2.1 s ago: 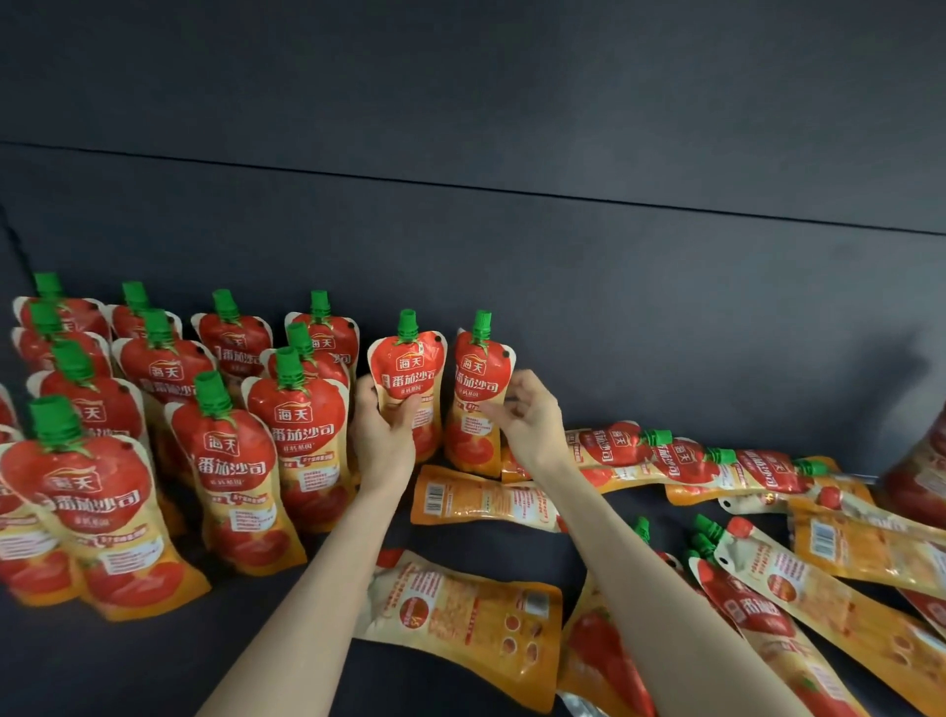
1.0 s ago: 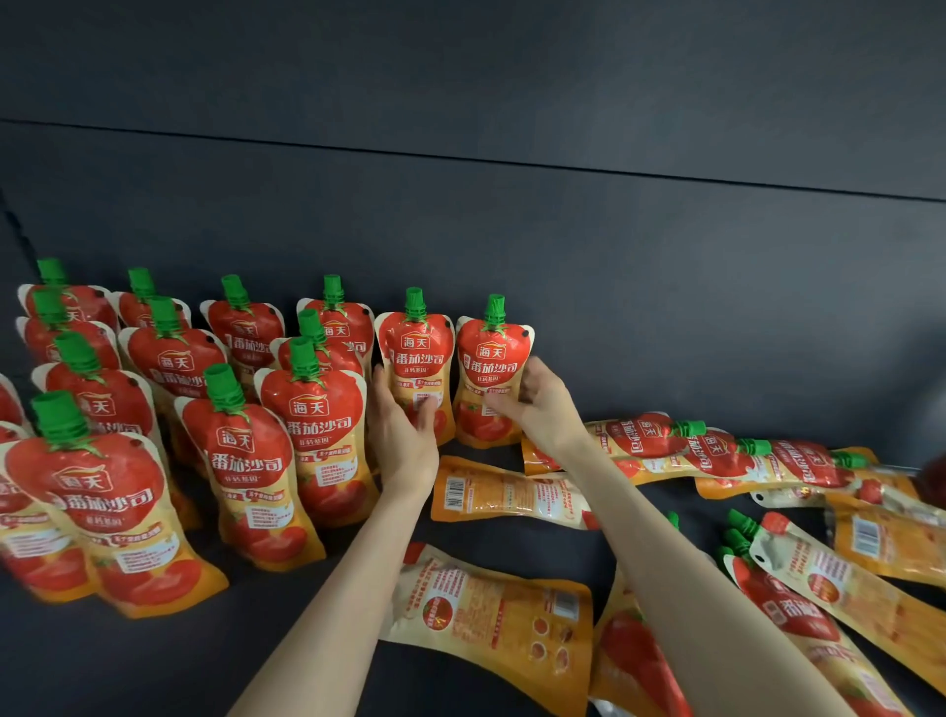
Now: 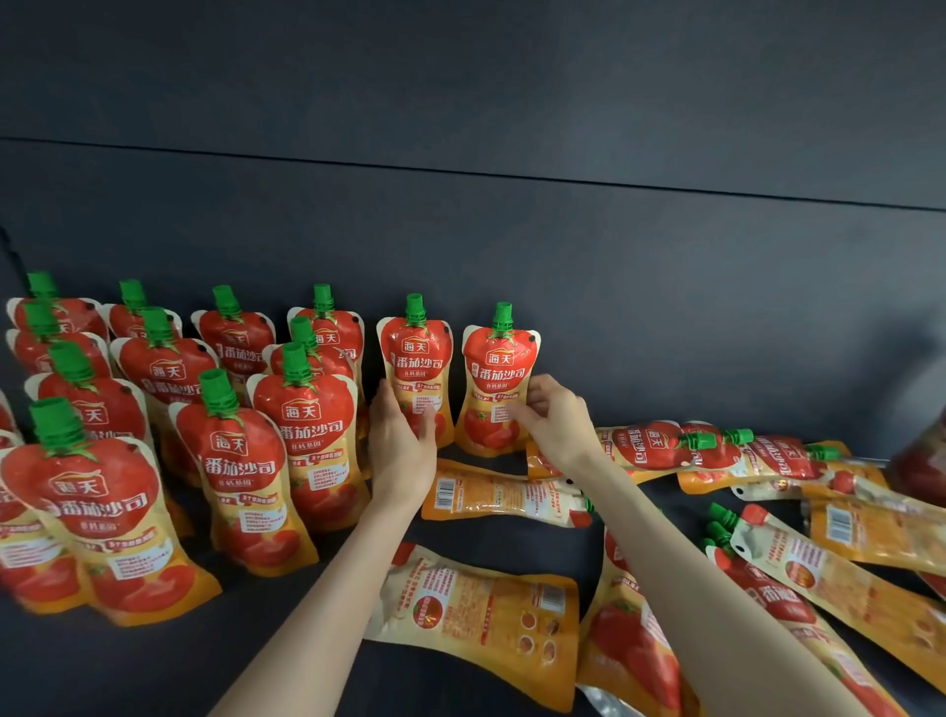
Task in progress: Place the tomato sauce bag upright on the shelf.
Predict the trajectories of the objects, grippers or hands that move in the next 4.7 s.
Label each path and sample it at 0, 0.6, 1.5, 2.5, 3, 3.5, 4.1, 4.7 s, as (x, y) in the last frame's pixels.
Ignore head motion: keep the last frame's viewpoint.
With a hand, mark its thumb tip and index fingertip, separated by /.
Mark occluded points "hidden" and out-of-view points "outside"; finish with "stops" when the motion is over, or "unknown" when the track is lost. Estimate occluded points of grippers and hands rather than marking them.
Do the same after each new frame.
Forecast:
tomato sauce pouch with green cap: (628, 448) (663, 460) (699, 460) (652, 393) (648, 411) (630, 402) (594, 409) (588, 408)
tomato sauce pouch with green cap: (695, 457) (695, 457) (786, 469) (735, 417) (712, 425) (698, 425) (672, 412) (664, 412)
left hand: (429, 402)/(385, 373) (589, 444)/(585, 424) (648, 469)/(587, 432) (614, 396)/(581, 379) (607, 420)/(583, 398) (595, 412)/(568, 396) (573, 433)/(547, 405) (572, 433)/(545, 410)
right hand: (509, 396)/(518, 382) (646, 427)/(641, 419) (699, 446)/(710, 417) (675, 376)/(691, 333) (662, 421)/(657, 396) (665, 423)/(661, 396) (648, 429)/(657, 400) (653, 427)/(664, 402)

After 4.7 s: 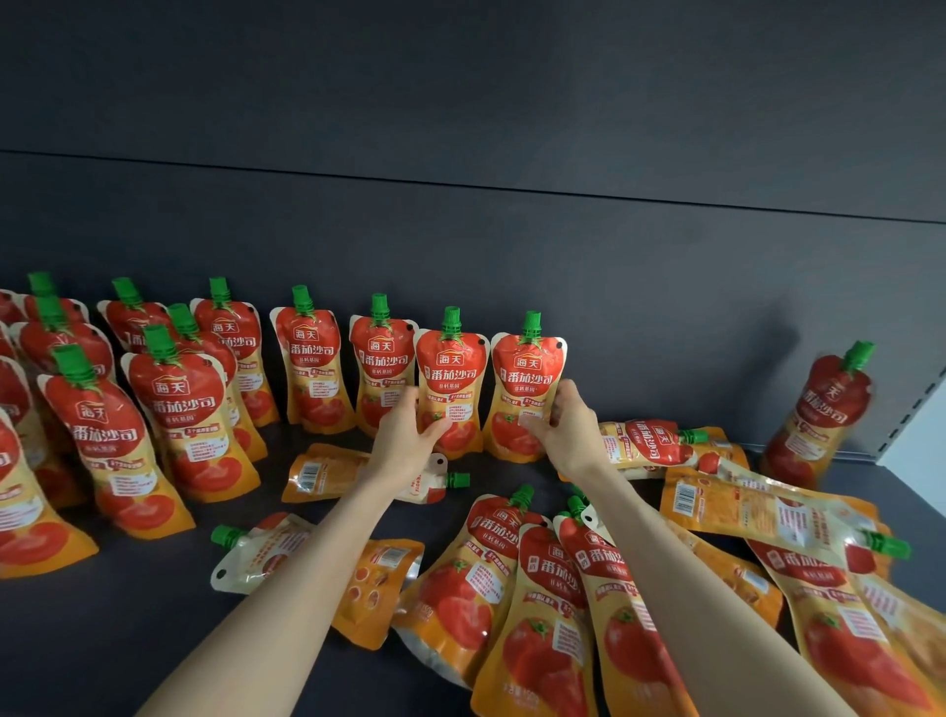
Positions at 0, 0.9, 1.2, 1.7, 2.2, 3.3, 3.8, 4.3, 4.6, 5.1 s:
tomato sauce pouch with green cap: (451, 389) (433, 365) stops
tomato sauce pouch with green cap: (347, 475) (379, 479) (376, 493) (374, 498) (353, 457) (348, 426) (347, 431) (354, 425) (356, 427) (352, 414)
tomato sauce pouch with green cap: (467, 579) (470, 579) (459, 575) (460, 569) (439, 497) (435, 437) (433, 439) (438, 435) (436, 434) (430, 428)
left hand: (450, 415)/(431, 394) (382, 478)/(377, 452) (375, 497)/(366, 477) (363, 500)/(344, 449) (345, 471)/(319, 447) (357, 452)/(352, 402) (364, 467)/(348, 420) (379, 456)/(344, 403) (357, 473)/(342, 425) (356, 452)/(338, 411)
right hand: (522, 409)/(540, 387) (477, 521)/(486, 493) (444, 522)/(465, 468) (427, 516)/(482, 465) (426, 447)/(478, 394) (429, 446)/(455, 410) (430, 446)/(447, 420) (438, 456)/(462, 426) stops

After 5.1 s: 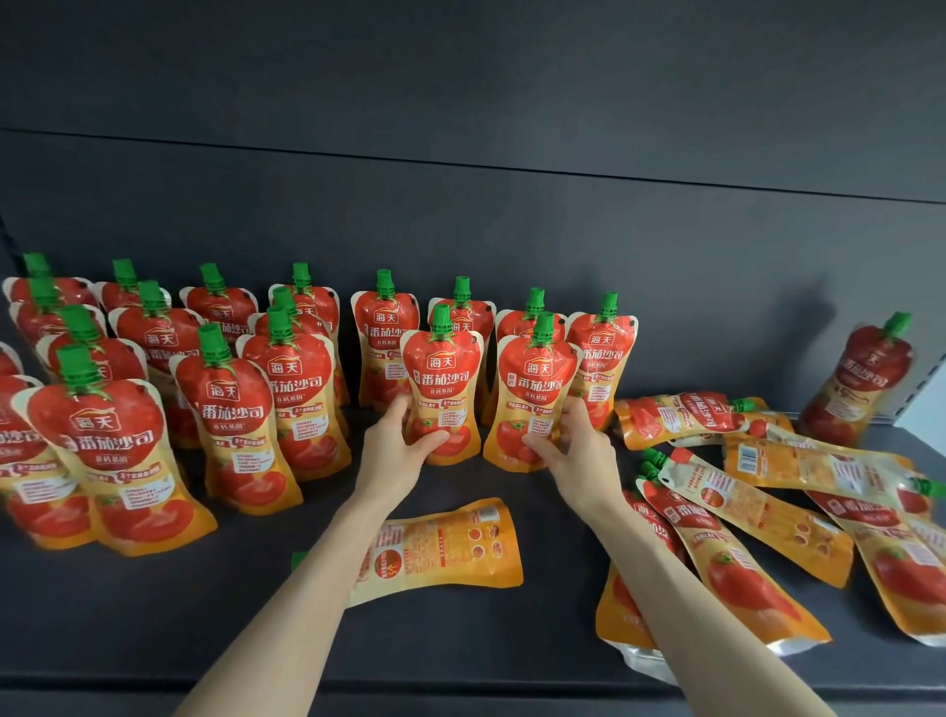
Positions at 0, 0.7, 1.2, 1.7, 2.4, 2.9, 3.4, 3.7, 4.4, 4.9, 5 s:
tomato sauce pouch with green cap: (442, 392) (442, 393) (440, 368) stops
tomato sauce pouch with green cap: (432, 550) (432, 550) (432, 550) (427, 591) (438, 624) (474, 609) (473, 603) (450, 587) (366, 448) (375, 439) (375, 439)
tomato sauce pouch with green cap: (622, 591) (622, 591) (622, 591) (604, 579) (585, 579) (571, 591) (590, 598) (568, 564) (470, 446) stops
left hand: (449, 427)/(425, 390) (443, 434)/(419, 391) (463, 502)/(445, 479) (473, 601)/(446, 562) (491, 613)/(408, 559) (523, 648)/(465, 563) (501, 639)/(449, 567) (453, 582)/(436, 525) (398, 441)/(381, 414) (383, 480)/(368, 439) (382, 478)/(364, 437)
right hand: (526, 428)/(549, 399) (518, 429)/(537, 407) (572, 495)/(583, 476) (596, 602)/(582, 568) (588, 593)/(606, 549) (555, 614)/(603, 576) (578, 629)/(630, 585) (551, 611)/(593, 561) (447, 472)/(486, 422) (450, 483)/(487, 442) (449, 484)/(489, 439)

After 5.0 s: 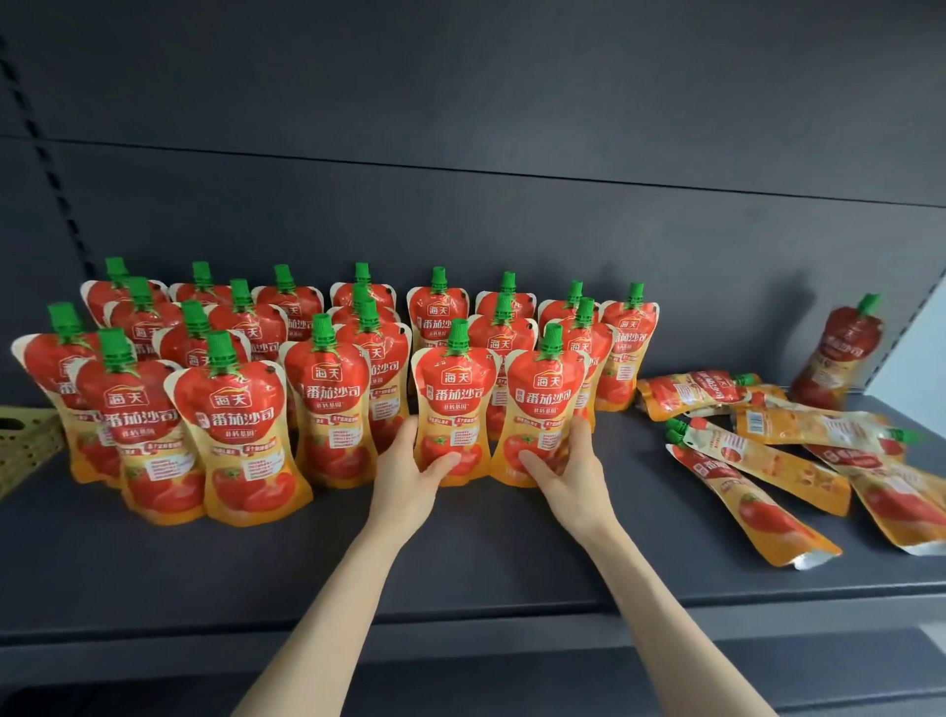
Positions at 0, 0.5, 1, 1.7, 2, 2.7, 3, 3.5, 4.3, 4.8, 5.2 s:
tomato sauce pouch with green cap: (540, 412) (533, 407) (531, 407) (513, 382) stops
tomato sauce pouch with green cap: (751, 504) (751, 504) (751, 504) (751, 504) (751, 504) (725, 504) (713, 507) (731, 493) (601, 437) (570, 438) (559, 437)
tomato sauce pouch with green cap: (767, 464) (767, 464) (767, 464) (767, 464) (767, 464) (757, 460) (741, 471) (781, 457) (659, 412) (638, 420) (632, 416)
left hand: (462, 446)/(441, 413) (461, 445)/(434, 411) (464, 451)/(429, 418) (587, 500)/(585, 477) (759, 545)/(746, 522) (741, 502)/(660, 478) (729, 504)/(692, 501) (741, 505)/(700, 486) (599, 455)/(582, 424) (576, 474)/(549, 440) (562, 470)/(530, 441)
right hand: (520, 449)/(550, 409) (516, 444)/(541, 430) (516, 444)/(541, 430) (684, 489)/(679, 476) (831, 524)/(816, 514) (765, 482)/(766, 443) (767, 485)/(756, 459) (804, 477)/(800, 466) (657, 436)/(656, 418) (626, 464)/(638, 431) (626, 458)/(637, 425)

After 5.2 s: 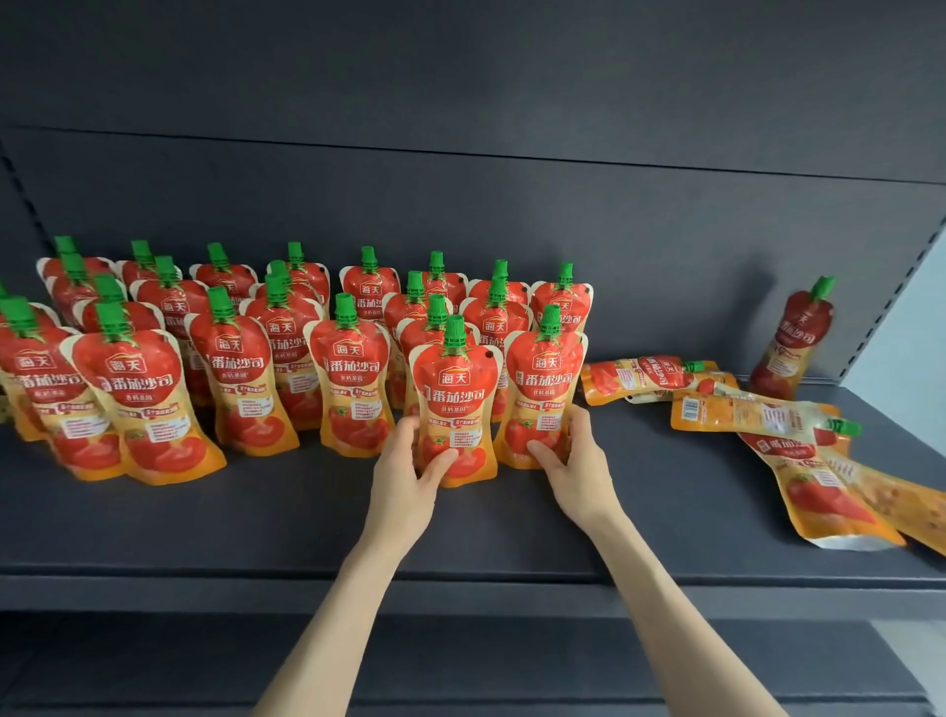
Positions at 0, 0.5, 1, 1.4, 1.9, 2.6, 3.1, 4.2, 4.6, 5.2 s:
tomato sauce pouch with green cap: (754, 417) (754, 417) (754, 417) (754, 417) (746, 413) (687, 420) (684, 379) (668, 368) (658, 375) (616, 363)
tomato sauce pouch with green cap: (757, 396) (757, 396) (757, 396) (757, 396) (757, 402) (750, 416) (738, 402) (720, 370) (715, 377) (671, 367)
left hand: (457, 445)/(434, 417) (450, 474)/(421, 437) (581, 463)/(580, 458) (705, 426)/(702, 417) (767, 425)/(726, 390) (701, 412)/(665, 405) (679, 383)/(654, 381) (671, 373)/(657, 359) (678, 392)/(647, 368) (628, 374)/(595, 352)
right hand: (531, 437)/(549, 406) (550, 449)/(565, 425) (676, 446)/(671, 435) (781, 408)/(771, 398) (773, 410)/(762, 393) (753, 407)/(755, 382) (753, 387)/(752, 378) (751, 344)/(733, 340) (726, 378)/(728, 350) (692, 374)/(702, 354)

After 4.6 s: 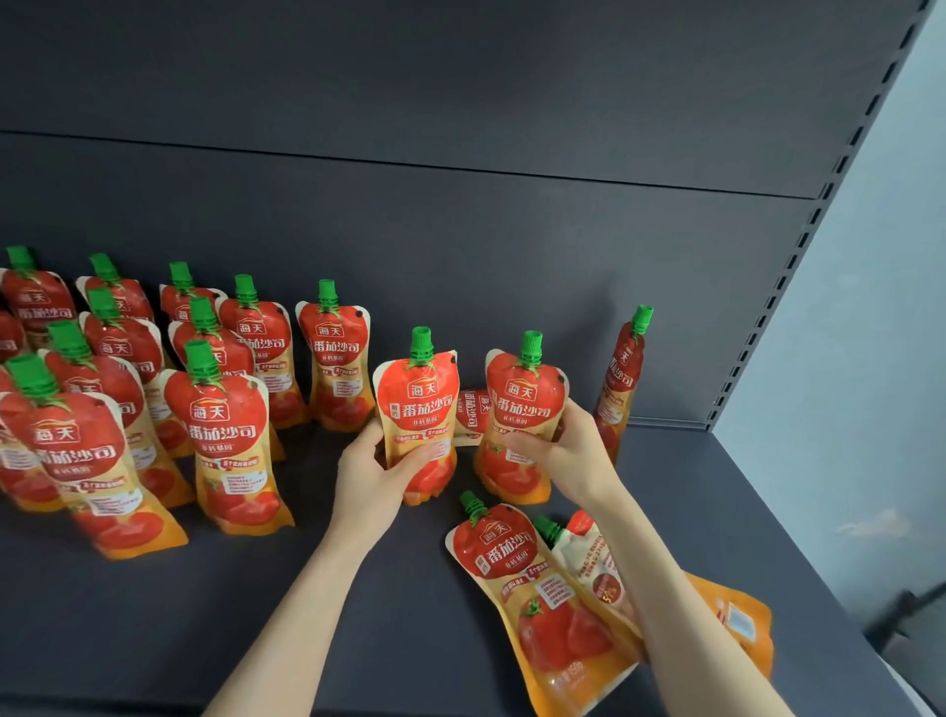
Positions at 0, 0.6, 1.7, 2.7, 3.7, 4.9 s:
tomato sauce pouch with green cap: (418, 423) (371, 406) (352, 398) stops
tomato sauce pouch with green cap: (520, 423) (474, 408) (445, 401) (448, 403) (455, 405) (480, 413)
tomato sauce pouch with green cap: (492, 434) (492, 434) (492, 434) (523, 456) (560, 419) (562, 434)
left hand: (438, 445)/(417, 413) (385, 420)/(355, 391) (364, 436)/(311, 405) (455, 429)/(424, 406) (460, 436)/(435, 415) (486, 443)/(466, 419)
right hand: (500, 429)/(516, 394) (468, 422)/(490, 397) (452, 420)/(478, 397) (515, 448)/(541, 426) (558, 441)/(586, 425) (541, 441)/(563, 402)

